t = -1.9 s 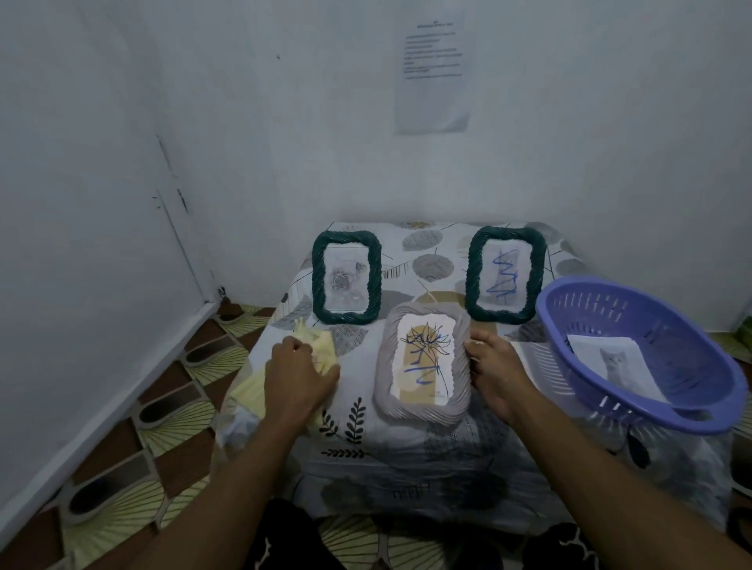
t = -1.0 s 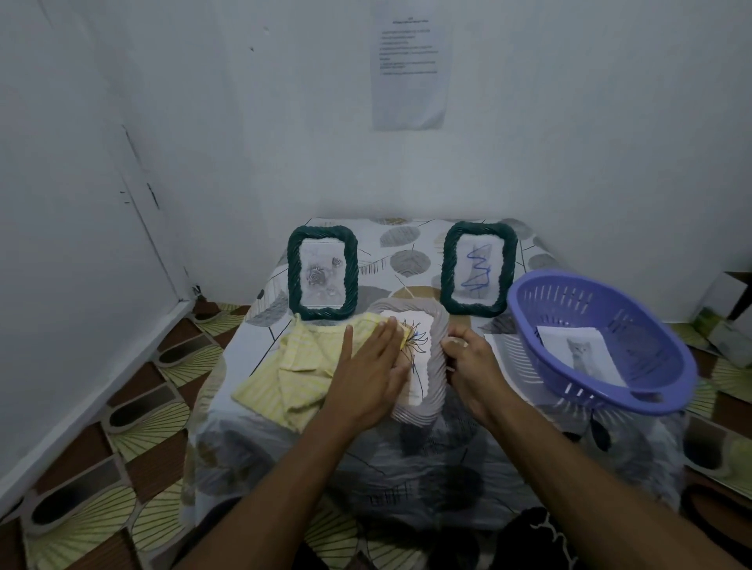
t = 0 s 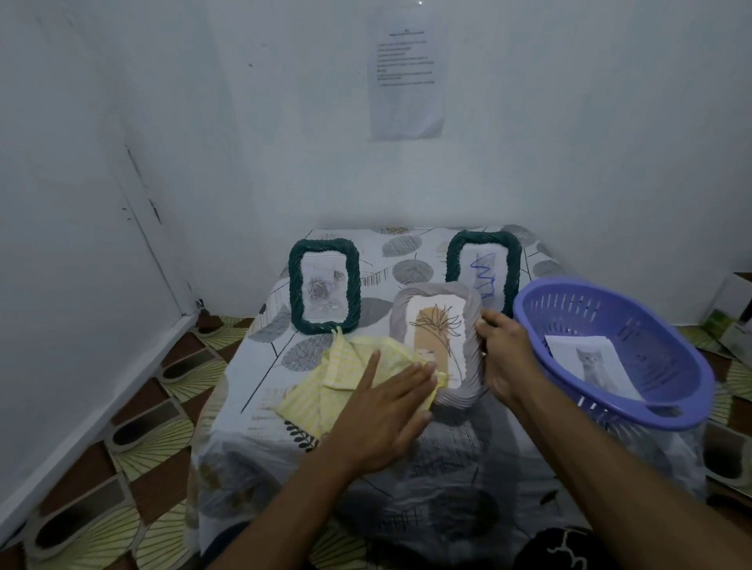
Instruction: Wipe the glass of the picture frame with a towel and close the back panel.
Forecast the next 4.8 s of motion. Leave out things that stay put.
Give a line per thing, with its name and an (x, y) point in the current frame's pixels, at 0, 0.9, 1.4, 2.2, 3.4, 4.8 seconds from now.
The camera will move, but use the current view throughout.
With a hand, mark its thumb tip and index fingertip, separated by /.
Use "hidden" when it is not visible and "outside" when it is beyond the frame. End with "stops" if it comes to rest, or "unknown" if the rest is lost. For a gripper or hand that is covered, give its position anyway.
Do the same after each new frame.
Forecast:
grey woven picture frame: (436, 344) (430, 352) (435, 346) (418, 355) (430, 357) (408, 293)
yellow striped towel: (347, 382) (346, 383) (346, 380) (352, 363) (328, 385) (293, 371)
left hand: (429, 408)/(435, 373) (431, 390)/(424, 353) (425, 383)/(414, 347) (439, 361)/(420, 312) (345, 382)/(337, 358) (377, 277)/(392, 278)
right hand: (475, 323)/(463, 311) (470, 332)/(455, 319) (476, 326)/(460, 314) (456, 333)/(442, 319) (475, 336)/(465, 322) (458, 365)/(447, 360)

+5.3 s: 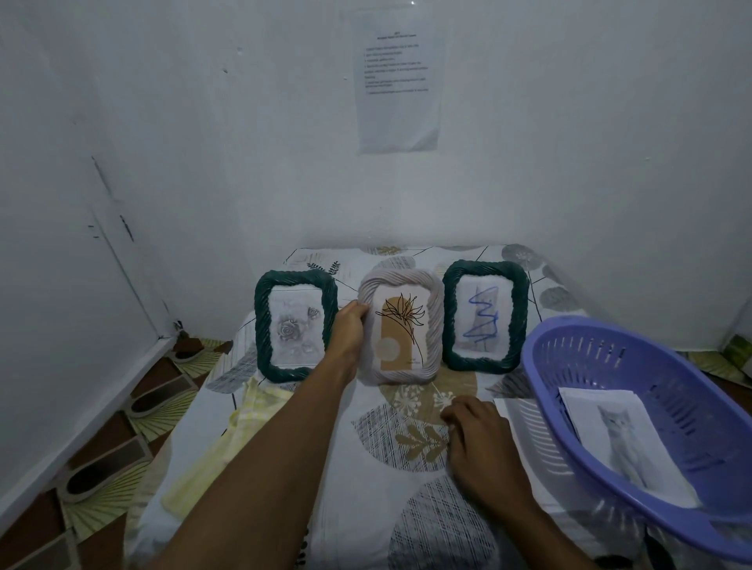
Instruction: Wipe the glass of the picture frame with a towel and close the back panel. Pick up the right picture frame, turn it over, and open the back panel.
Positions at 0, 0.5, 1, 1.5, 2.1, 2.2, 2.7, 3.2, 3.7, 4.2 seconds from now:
grey woven picture frame: (401, 326) (403, 320) (399, 322) (394, 325) (365, 358) stops
green woven picture frame: (484, 316) (484, 316) (484, 316) (484, 316) (484, 316) (484, 316) (482, 316) (491, 297) (457, 334) (416, 376)
white paper with grey print: (484, 316) (484, 316) (484, 316) (484, 316) (484, 316) (484, 316) (482, 316) (491, 297) (457, 334) (416, 376)
left hand: (366, 308)/(377, 317) (367, 307)/(372, 316) (377, 346)/(362, 319) (370, 364)/(352, 331) (385, 435)/(373, 393) (386, 432)/(372, 394) (385, 433)/(372, 396) (387, 431)/(372, 397) (394, 353)/(394, 334) (383, 381)/(377, 364)
right hand: (454, 422)/(441, 419) (455, 422)/(440, 419) (454, 423)/(442, 422) (454, 424)/(443, 421) (445, 433)/(440, 415) (445, 433)/(441, 412) (506, 289)/(510, 262) (530, 282)/(530, 258) (507, 307)/(503, 281) (448, 339)/(458, 314)

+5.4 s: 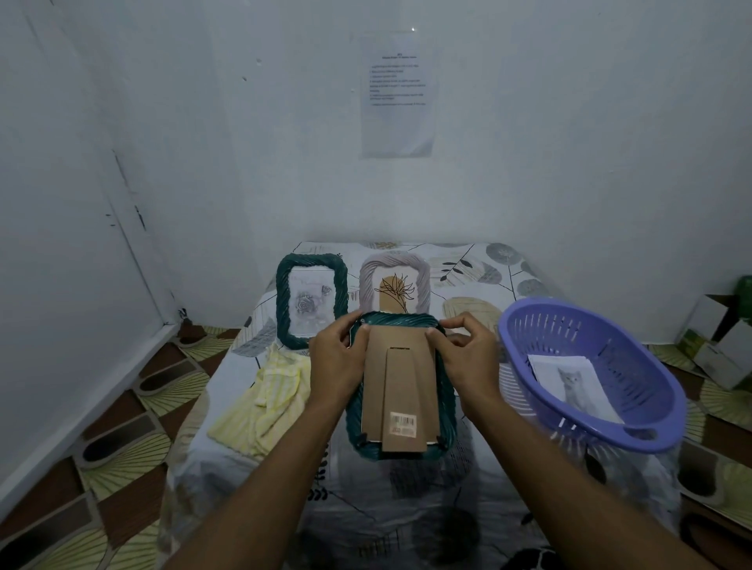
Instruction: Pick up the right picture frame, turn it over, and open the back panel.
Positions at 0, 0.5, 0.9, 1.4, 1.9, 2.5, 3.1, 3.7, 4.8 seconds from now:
green woven picture frame: (401, 385) (402, 391) (412, 372) (404, 347) (407, 351) (421, 379) (423, 395) stops
brown cardboard back panel: (401, 387) (402, 391) (412, 372) (404, 346) (407, 349) (421, 378) (424, 392) (426, 392) (422, 386)
left hand: (364, 323)/(363, 306) (358, 332)/(362, 313) (363, 361)/(365, 346) (382, 376)/(358, 323) (377, 384)/(361, 331) (380, 384)/(381, 356) (394, 379)/(389, 364) (406, 378)/(399, 362) (397, 373)/(402, 354)
right hand: (429, 327)/(438, 328) (444, 335)/(440, 334) (455, 324)/(453, 322) (429, 381)/(449, 333) (440, 388)/(449, 334) (471, 399)/(459, 363) (466, 380)/(455, 363) stops

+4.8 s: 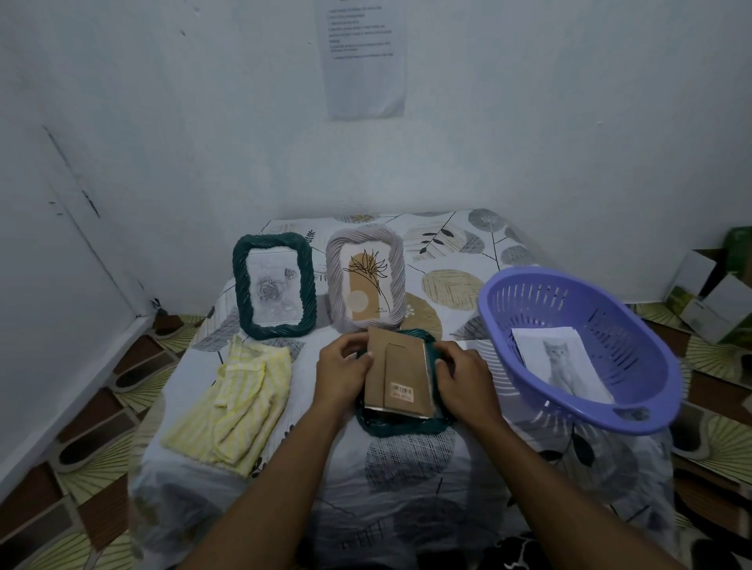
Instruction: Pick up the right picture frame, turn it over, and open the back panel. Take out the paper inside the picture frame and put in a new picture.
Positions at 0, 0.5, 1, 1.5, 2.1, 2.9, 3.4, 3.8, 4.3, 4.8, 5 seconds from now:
brown cardboard back panel: (397, 373) (400, 377) (390, 379) (396, 379) (389, 379) (319, 380) (316, 389) (304, 388) stops
white paper with grey print: hidden hidden hidden hidden (395, 386) (395, 386) (395, 386) (395, 386) (386, 383) (378, 373) (377, 369)
left hand: (370, 359)/(374, 339) (385, 359)/(375, 342) (373, 360)/(363, 346) (378, 363)/(367, 352) (370, 362)/(359, 351) (295, 364)/(297, 349) (329, 384)/(318, 364) (350, 370)/(341, 368) (382, 379)/(363, 360) (353, 357)/(352, 346) (352, 349)/(356, 335)
right hand: (441, 358)/(435, 342) (439, 359)/(432, 345) (434, 364)/(426, 358) (435, 369)/(428, 350) (434, 364)/(427, 350) (426, 370)/(425, 355) (426, 371)/(425, 356) (426, 366)/(423, 356) (426, 366)/(427, 353) (428, 363)/(425, 356) (434, 353)/(424, 345)

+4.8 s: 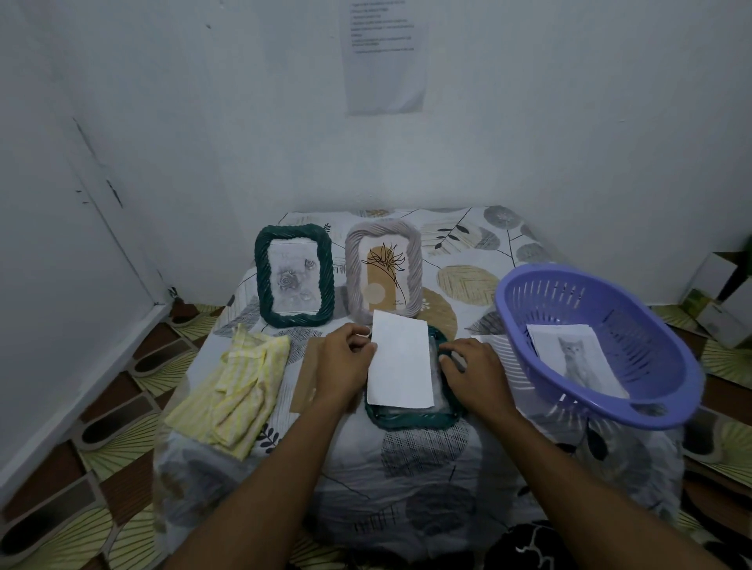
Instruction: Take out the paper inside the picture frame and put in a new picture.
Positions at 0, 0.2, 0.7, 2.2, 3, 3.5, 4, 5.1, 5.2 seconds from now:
brown cardboard back panel: (310, 376) (310, 376) (310, 376) (310, 376) (310, 376) (310, 376) (310, 376) (310, 376) (331, 376)
white paper with grey print: (401, 360) (401, 355) (468, 352) (513, 383) (513, 383) hidden hidden hidden hidden
paper with kitten picture: (576, 360) (576, 360) (576, 360) (557, 347) (550, 300) (414, 361) (411, 373) stops
left hand: (371, 347)/(370, 336) (370, 339)/(375, 326) (427, 337)/(427, 327) (520, 319)/(511, 297) (489, 301)/(481, 294) (395, 341)/(389, 321) (390, 371)/(386, 353) (356, 342)/(352, 337) (341, 357)/(324, 355)
right hand: (444, 355)/(440, 348) (450, 345)/(440, 338) (513, 334)/(523, 311) (534, 363)/(564, 356) (561, 287)/(558, 294) (431, 348)/(436, 333) (432, 364)/(433, 352) (437, 360)/(437, 348) (440, 358)/(438, 350)

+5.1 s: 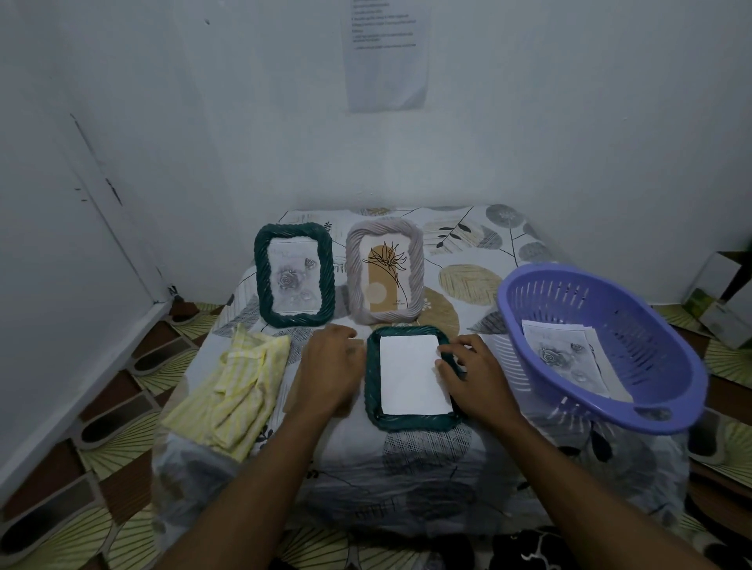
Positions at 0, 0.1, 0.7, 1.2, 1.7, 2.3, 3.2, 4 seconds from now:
brown cardboard back panel: (328, 377) (332, 377) (375, 345) (414, 357) (414, 371) (414, 376) (415, 377) (406, 369)
left hand: (358, 342)/(353, 337) (342, 358)/(324, 355) (387, 331)/(362, 336) (383, 352)/(384, 328) (385, 366)/(382, 341) (387, 370)/(385, 358) (390, 365)/(384, 335) (378, 387)/(372, 377)
right hand: (440, 360)/(439, 349) (442, 359)/(440, 351) (424, 328)/(423, 320) (443, 339)/(445, 311) (439, 348)/(436, 323) (435, 361)/(432, 348) (433, 355)/(441, 332) (439, 372)/(437, 359)

